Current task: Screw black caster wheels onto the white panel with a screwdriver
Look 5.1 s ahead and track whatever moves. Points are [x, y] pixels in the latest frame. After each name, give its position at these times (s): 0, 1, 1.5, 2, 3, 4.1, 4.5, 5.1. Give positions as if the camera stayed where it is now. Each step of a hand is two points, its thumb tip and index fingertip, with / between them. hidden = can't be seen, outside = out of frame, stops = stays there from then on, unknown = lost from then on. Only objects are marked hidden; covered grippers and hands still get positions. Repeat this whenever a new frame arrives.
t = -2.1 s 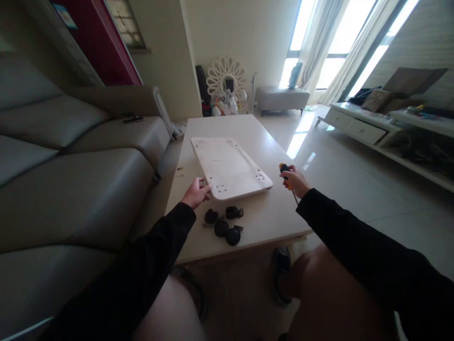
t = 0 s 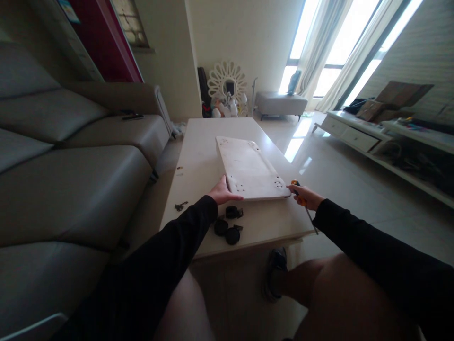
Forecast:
white rectangular panel: [248, 168] [229, 163] [220, 160] [220, 162] [220, 166] [244, 167] [243, 167] [240, 169]
yellow and black screwdriver: [302, 200] [241, 191] [252, 188] [258, 184] [262, 183] [257, 190] [256, 189] [251, 181]
right hand: [286, 186]/[286, 188] [233, 196]/[237, 198] [245, 194]/[248, 192] [250, 190]/[253, 188] [254, 189]/[255, 186] [250, 198]/[254, 198] [248, 198]/[254, 197] [241, 188]/[247, 187]

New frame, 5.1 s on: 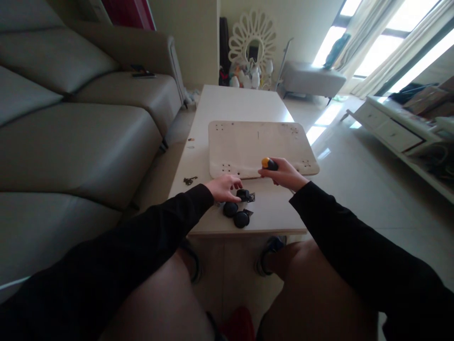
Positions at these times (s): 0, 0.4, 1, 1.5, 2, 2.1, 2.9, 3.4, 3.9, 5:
yellow and black screwdriver: [270, 166] [261, 166] [260, 160] [273, 156] [273, 158] [272, 158] [274, 160] [273, 160] [271, 158] [262, 159]
small dark screw: hidden hidden hidden hidden hidden hidden hidden hidden [215, 180] [231, 182]
left hand: [240, 201]/[242, 193] [240, 201]/[243, 192] [241, 201]/[243, 192] [196, 166]/[197, 165] [195, 180]/[198, 177] [195, 180]/[198, 178] [194, 183]/[196, 180] [195, 183]/[194, 181] [216, 182]/[213, 182] [229, 185]/[228, 185]
right hand: [257, 172]/[263, 172] [249, 173]/[257, 172] [246, 164]/[253, 165] [273, 131]/[271, 139] [275, 132]/[273, 143] [275, 131]/[274, 144] [275, 133]/[275, 145] [273, 134]/[273, 145] [280, 129]/[272, 140] [268, 137]/[262, 141]

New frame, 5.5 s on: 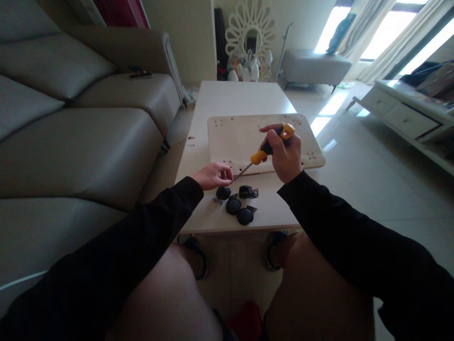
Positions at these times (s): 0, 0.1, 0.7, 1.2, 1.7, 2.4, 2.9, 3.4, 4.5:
black caster wheel: [223, 193] [223, 193] [223, 193] [223, 193] [223, 193] [223, 193] [224, 192] [221, 182] [227, 161]
left hand: [231, 183]/[231, 182] [231, 183]/[231, 182] [233, 184]/[232, 183] [234, 183]/[232, 182] [231, 183]/[230, 179] [222, 200]/[225, 189] [225, 199]/[223, 192] [220, 191]/[221, 180] [227, 170]/[226, 158]
right hand: [268, 129]/[262, 134] [269, 128]/[262, 134] [267, 127]/[261, 134] [274, 121]/[269, 126] [264, 132]/[270, 126] [261, 134]/[268, 128] [261, 135]/[268, 129] [262, 134]/[269, 128] [264, 134]/[268, 128]

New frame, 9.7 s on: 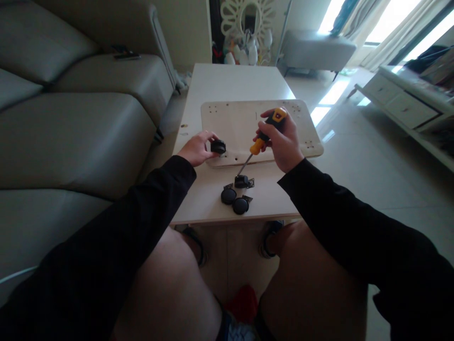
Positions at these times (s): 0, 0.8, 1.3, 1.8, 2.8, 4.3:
yellow and black screwdriver: [260, 142] [260, 143] [260, 143] [261, 138] [246, 134] [247, 131]
small dark screw: [238, 174] [239, 175] [239, 176] [235, 165] [228, 156] [230, 153]
right hand: [256, 123]/[263, 118] [255, 125]/[262, 119] [255, 125]/[262, 118] [260, 118]/[266, 114] [240, 127]/[248, 118] [240, 122]/[248, 115]

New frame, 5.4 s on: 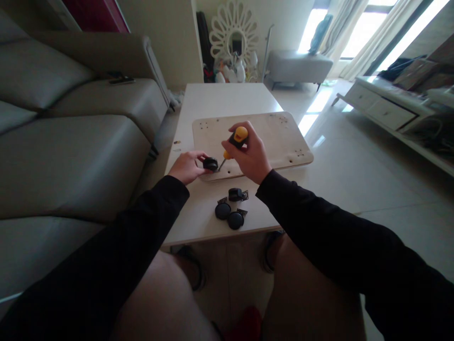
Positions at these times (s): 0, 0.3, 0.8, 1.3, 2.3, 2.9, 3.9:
yellow and black screwdriver: [231, 149] [230, 149] [227, 149] [217, 149] [213, 149] [210, 150] [207, 154]
small dark screw: [219, 170] [218, 170] [218, 170] [214, 170] [203, 172] [200, 172] [199, 173]
right hand: [223, 144]/[230, 135] [223, 144]/[229, 136] [216, 145]/[222, 135] [213, 141]/[206, 124] [217, 137]/[210, 125] [217, 143]/[209, 128] [213, 149]/[213, 142]

